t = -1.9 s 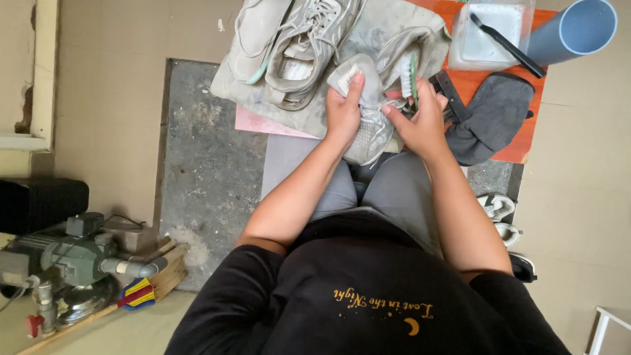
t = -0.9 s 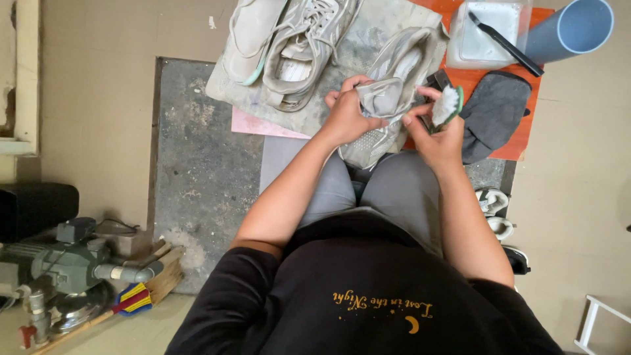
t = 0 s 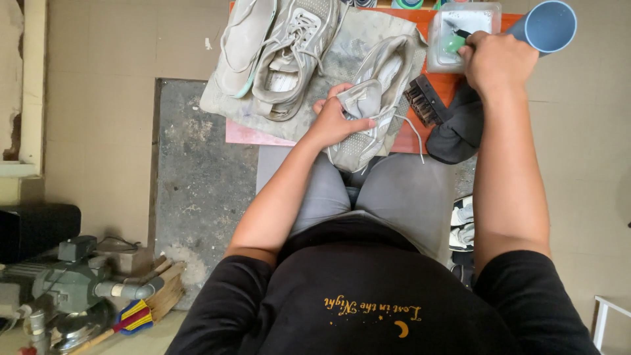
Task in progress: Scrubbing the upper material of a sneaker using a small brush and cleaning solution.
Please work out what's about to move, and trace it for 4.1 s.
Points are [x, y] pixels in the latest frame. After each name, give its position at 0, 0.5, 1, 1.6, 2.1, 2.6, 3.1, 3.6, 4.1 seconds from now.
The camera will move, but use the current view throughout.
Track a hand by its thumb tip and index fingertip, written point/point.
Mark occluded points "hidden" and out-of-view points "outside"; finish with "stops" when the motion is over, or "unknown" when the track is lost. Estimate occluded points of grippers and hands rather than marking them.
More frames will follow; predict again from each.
green scrub brush with white bristles: [463, 45] [435, 63] [393, 87] [389, 91] [389, 75] [391, 81] [388, 92] [392, 79] [382, 103]
left hand: [374, 124]/[357, 95] [363, 97]/[366, 94] [361, 115]/[364, 92] [352, 86]/[367, 89] [350, 83]/[366, 88] [351, 82]/[365, 97] [348, 81]/[365, 88] [353, 84]/[362, 85] [354, 85]/[364, 92]
right hand: [466, 48]/[473, 49] [437, 64]/[440, 59] [374, 99]/[411, 81] [378, 103]/[407, 90] [373, 81]/[412, 80] [376, 88]/[414, 79] [375, 107]/[402, 94] [376, 88]/[415, 80] [367, 120]/[392, 99]

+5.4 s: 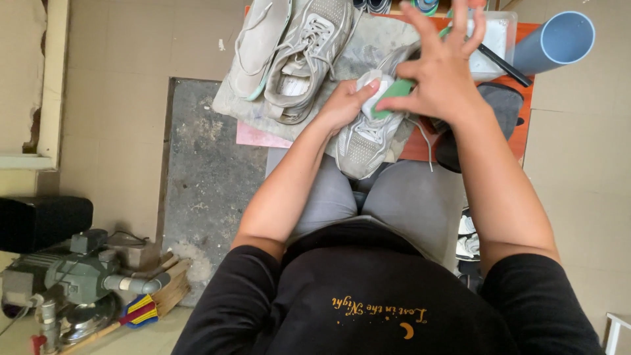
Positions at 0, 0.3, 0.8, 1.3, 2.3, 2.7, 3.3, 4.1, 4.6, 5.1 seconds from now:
grey-white sneaker: [378, 110] [378, 110] [383, 110] [385, 110] [389, 110] stops
green scrub brush with white bristles: [402, 90] [399, 92] [424, 67] [404, 89] [430, 87] [416, 94] [423, 90] [412, 96] [427, 97] [396, 97]
left hand: [377, 83]/[382, 96] [379, 80]/[383, 96] [375, 91]/[385, 91] [384, 106]/[380, 73] [388, 107]/[389, 81] [391, 110]/[398, 93] [390, 107]/[396, 83] [383, 105]/[389, 94] [393, 110]/[395, 88] [388, 107]/[393, 81]
right hand: [368, 104]/[400, 79] [371, 111]/[395, 84] [401, 58]/[441, 74] [382, 77]/[415, 97] [413, 78]/[435, 90] [396, 84]/[421, 101] [405, 80]/[428, 97] [399, 94]/[430, 108] [417, 91]/[441, 98] [380, 92]/[406, 105]

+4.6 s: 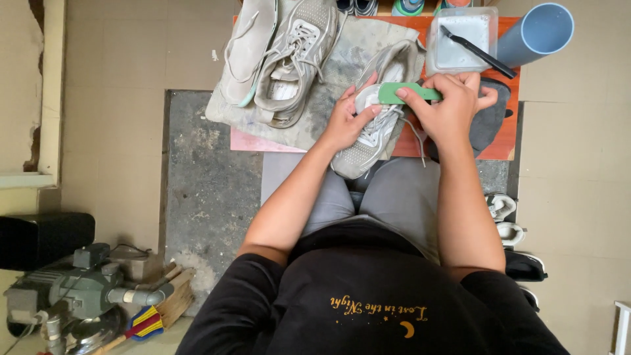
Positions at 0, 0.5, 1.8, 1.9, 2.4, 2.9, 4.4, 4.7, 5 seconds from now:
green scrub brush with white bristles: [412, 94] [381, 96] [423, 90] [405, 95] [390, 99] [419, 86] [410, 91] [421, 88] [403, 92]
left hand: [381, 109]/[381, 87] [376, 106]/[380, 80] [380, 109]/[388, 95] [381, 111]/[390, 98] [377, 114]/[387, 105] [378, 111]/[386, 97] [378, 110]/[386, 100] [377, 109]/[374, 78] [378, 110]/[381, 87]
right hand: [402, 89]/[426, 94] [365, 92]/[392, 103] [405, 84]/[424, 99] [385, 88]/[408, 104] [372, 92]/[395, 109] [403, 75]/[426, 95] [397, 82]/[415, 98] [407, 78]/[425, 92] [388, 85]/[405, 97]

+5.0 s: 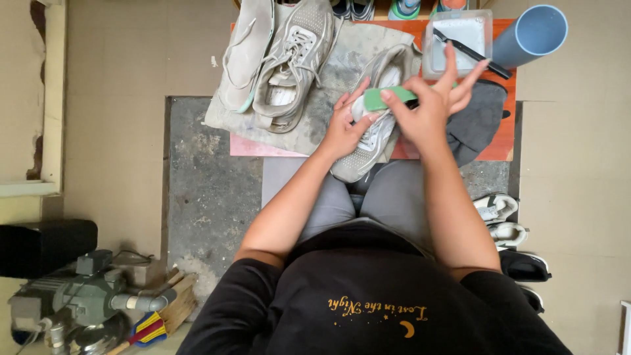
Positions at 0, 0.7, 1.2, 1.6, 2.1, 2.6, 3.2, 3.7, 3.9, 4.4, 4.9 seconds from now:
green scrub brush with white bristles: [398, 96] [428, 99] [396, 97] [404, 77] [393, 83] [405, 76] [407, 83] [402, 91] [404, 91] [397, 97] [385, 98]
left hand: [375, 114]/[377, 90] [364, 86]/[366, 82] [357, 88]/[364, 86] [351, 90]/[362, 93] [357, 88]/[367, 91] [359, 88]/[371, 89] [374, 114]/[369, 91] [370, 94]/[368, 95] [363, 88]/[367, 103] [352, 99]/[364, 94] [370, 120]/[370, 109]
right hand: [384, 89]/[401, 101] [424, 91]/[431, 113] [379, 97]/[404, 98] [383, 79]/[418, 86] [366, 87]/[415, 90] [384, 72]/[416, 91] [414, 83]/[416, 91] [409, 92]/[407, 98] [411, 93]/[406, 101] [398, 92]/[409, 97] [368, 100]/[407, 97]

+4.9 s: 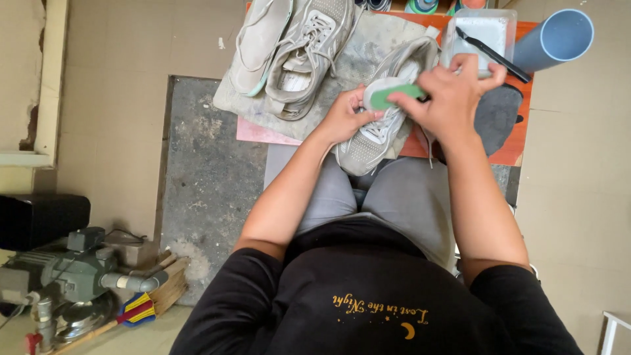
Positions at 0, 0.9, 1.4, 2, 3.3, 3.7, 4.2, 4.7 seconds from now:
green scrub brush with white bristles: [404, 94] [415, 86] [396, 102] [405, 99] [471, 54] [479, 55] [427, 87] [417, 86]
left hand: [385, 115]/[385, 104] [390, 115]/[386, 100] [386, 114]/[392, 104] [385, 111]/[389, 103] [390, 134]/[389, 85] [389, 97]/[398, 91] [397, 122]/[390, 87] [395, 125]/[394, 91]
right hand: [387, 94]/[426, 95] [401, 89]/[435, 100] [376, 109]/[409, 104] [387, 101]/[413, 104] [481, 54]/[491, 51] [489, 54]/[494, 58] [419, 87]/[428, 77] [406, 86]/[425, 74]

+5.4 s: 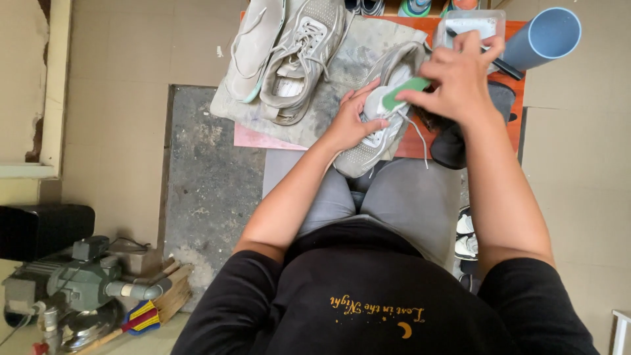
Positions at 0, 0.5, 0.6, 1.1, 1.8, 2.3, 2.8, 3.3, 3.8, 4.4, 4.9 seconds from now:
green scrub brush with white bristles: [413, 88] [417, 79] [406, 89] [412, 82] [389, 100] [433, 62] [450, 84] [447, 93] [444, 97] [443, 101] [451, 97]
left hand: [389, 124]/[389, 93] [384, 123]/[386, 89] [386, 122]/[387, 91] [386, 123]/[387, 91] [385, 124]/[387, 97] [390, 121]/[389, 97] [404, 107]/[393, 98] [379, 89]/[371, 81] [389, 99]/[367, 105] [367, 73]/[361, 96] [365, 59]/[377, 79]
right hand: [394, 99]/[432, 83] [398, 91]/[434, 75] [387, 100]/[419, 84] [395, 82]/[426, 82] [367, 105]/[399, 98] [420, 51]/[448, 72] [459, 87]/[443, 108] [455, 94]/[441, 115] [452, 98]/[440, 120] [448, 103]/[443, 124] [457, 102]/[454, 106]

